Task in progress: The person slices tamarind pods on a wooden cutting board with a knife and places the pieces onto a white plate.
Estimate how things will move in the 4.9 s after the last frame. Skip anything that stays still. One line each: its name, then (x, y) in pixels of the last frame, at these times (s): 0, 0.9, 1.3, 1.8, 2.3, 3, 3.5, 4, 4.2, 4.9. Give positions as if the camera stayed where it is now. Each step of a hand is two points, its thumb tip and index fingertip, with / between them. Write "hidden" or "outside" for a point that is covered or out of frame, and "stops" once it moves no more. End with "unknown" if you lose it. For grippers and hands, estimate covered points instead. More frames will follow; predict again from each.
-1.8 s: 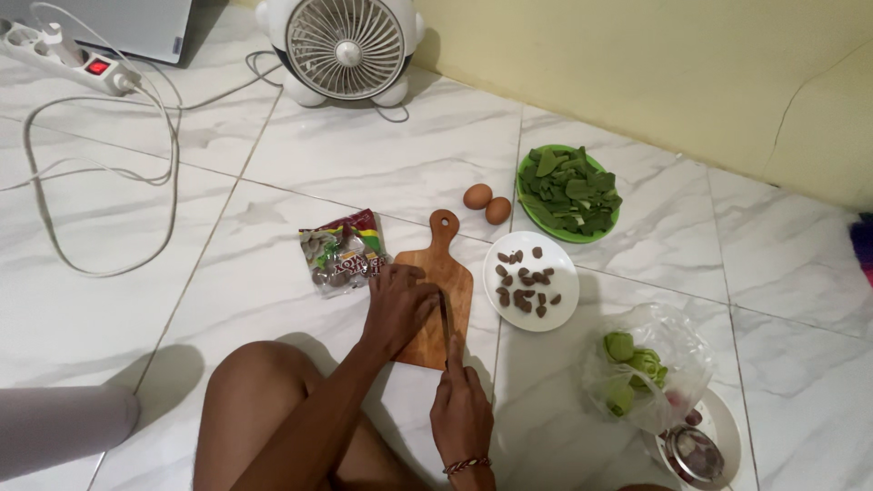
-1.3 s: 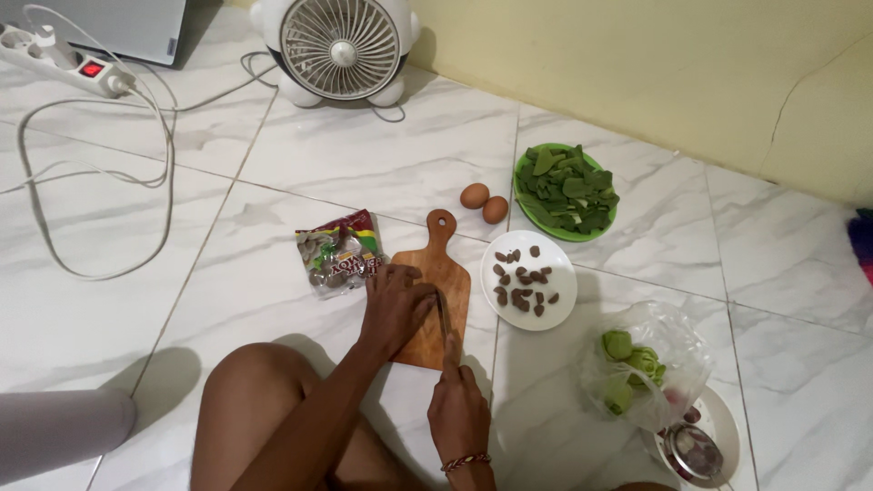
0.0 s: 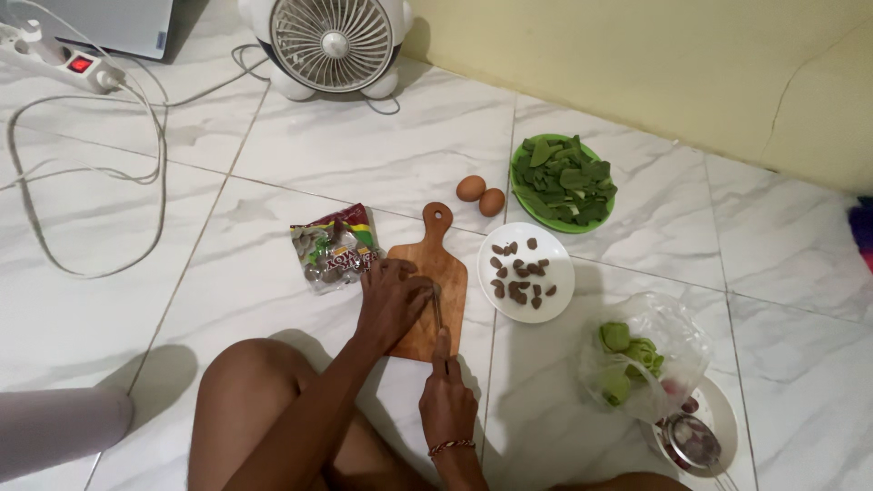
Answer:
brown tamarind pod: (431, 289) (421, 290) (422, 289) (420, 288) (420, 286) (419, 286) (416, 285) (414, 287) (416, 286) (421, 284)
left hand: (426, 297)/(428, 288) (411, 296)/(412, 291) (417, 300)/(415, 288) (417, 295)/(416, 287) (416, 295)/(415, 285) (415, 294)/(415, 285) (414, 293)/(413, 285) (410, 293)/(408, 281) (412, 294)/(410, 283) (416, 285)/(408, 274)

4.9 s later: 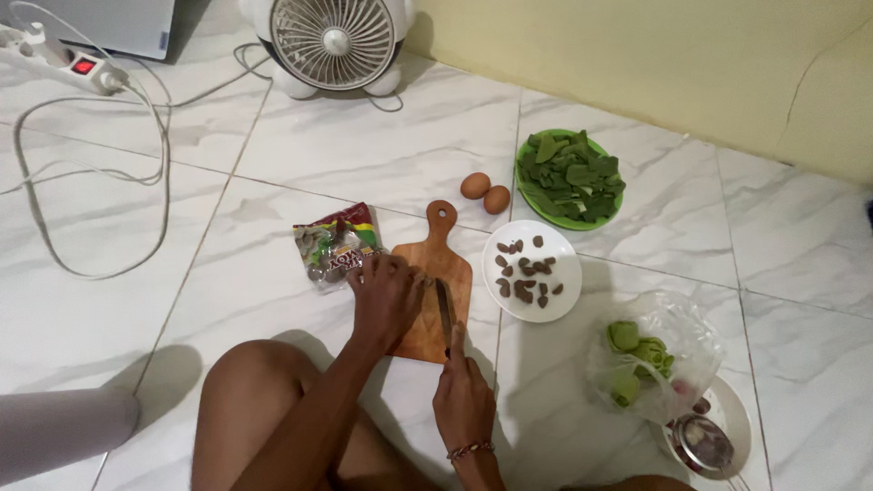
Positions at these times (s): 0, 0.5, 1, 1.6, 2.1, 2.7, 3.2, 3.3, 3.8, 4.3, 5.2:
black-handled kitchen knife: (446, 325) (446, 326) (551, 301) (546, 307) (456, 331) (432, 320) (430, 318) (430, 318) (429, 318) (430, 320) (451, 333)
brown tamarind pod: (424, 281) (434, 282) (448, 286) (442, 286) (437, 286) (415, 286) (414, 284) (415, 285) (415, 285) (415, 284) (427, 290)
left hand: (418, 282)/(411, 272) (439, 275)/(438, 267) (549, 245)/(540, 257) (529, 230)/(530, 226) (437, 292)/(442, 280) (414, 285)/(413, 287) (414, 286)/(411, 283) (415, 284)/(410, 282) (416, 285)/(411, 281) (410, 283)/(407, 280) (442, 286)/(438, 281)
right hand: (448, 370)/(463, 326) (449, 359)/(460, 319) (548, 334)/(563, 301) (543, 336)/(559, 302) (457, 367)/(469, 332) (439, 369)/(449, 326) (438, 369)/(443, 325) (438, 369)/(443, 325) (432, 370)/(441, 326) (440, 378)/(443, 330) (454, 369)/(459, 334)

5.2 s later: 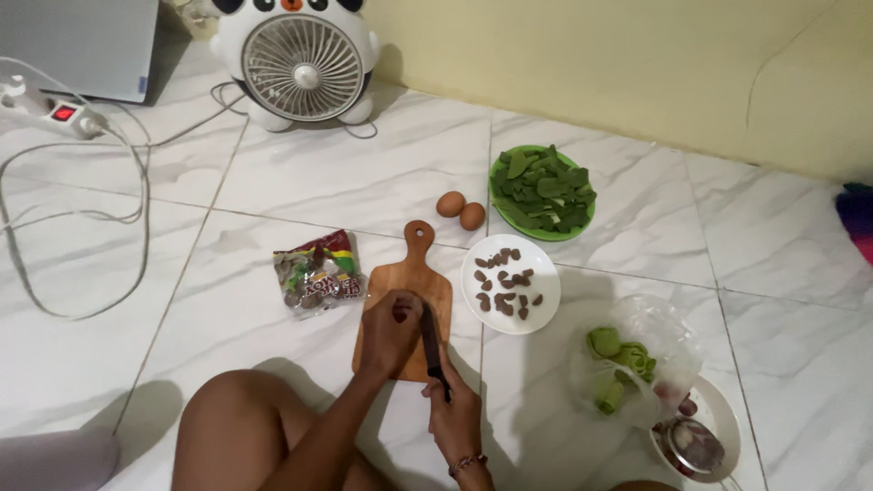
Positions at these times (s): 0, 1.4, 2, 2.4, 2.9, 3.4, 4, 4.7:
black-handled kitchen knife: (432, 349) (531, 305) (399, 319) (363, 320) (377, 323) (410, 328) (437, 342) (425, 338)
brown tamarind pod: (408, 308) (496, 261) hidden hidden hidden hidden hidden hidden
left hand: (419, 303)/(416, 299) (500, 262)/(492, 263) (327, 266)/(322, 258) (334, 280)/(330, 261) (333, 278)/(329, 268) (325, 266)/(317, 260) (414, 319)/(403, 298) (402, 306)/(393, 299)
right hand: (437, 385)/(442, 350) (527, 338)/(541, 306) (403, 356)/(411, 317) (370, 349)/(372, 310) (380, 356)/(389, 320) (406, 364)/(419, 327) (437, 380)/(450, 341) (428, 383)/(440, 337)

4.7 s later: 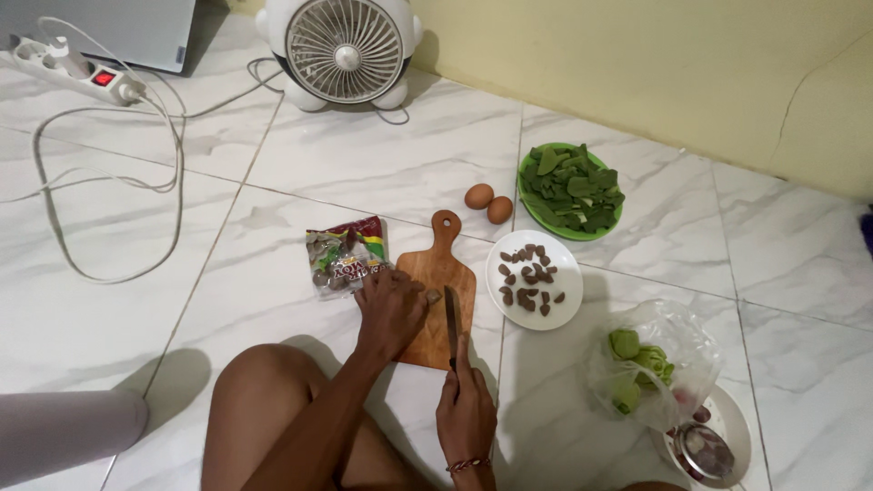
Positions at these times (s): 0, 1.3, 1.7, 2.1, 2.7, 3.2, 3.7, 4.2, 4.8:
left hand: (431, 299)/(421, 291) (426, 305)/(427, 295) (425, 305)/(427, 295) (426, 303)/(429, 295) (417, 302)/(421, 295) (421, 298)/(408, 285) (423, 305)/(411, 288) stops
right hand: (454, 376)/(468, 332) (439, 384)/(453, 337) (438, 388)/(449, 336) (440, 389)/(449, 337) (447, 379)/(458, 333) (449, 372)/(463, 341) (458, 365)/(451, 344) (450, 383)/(459, 341) (444, 386)/(449, 340)

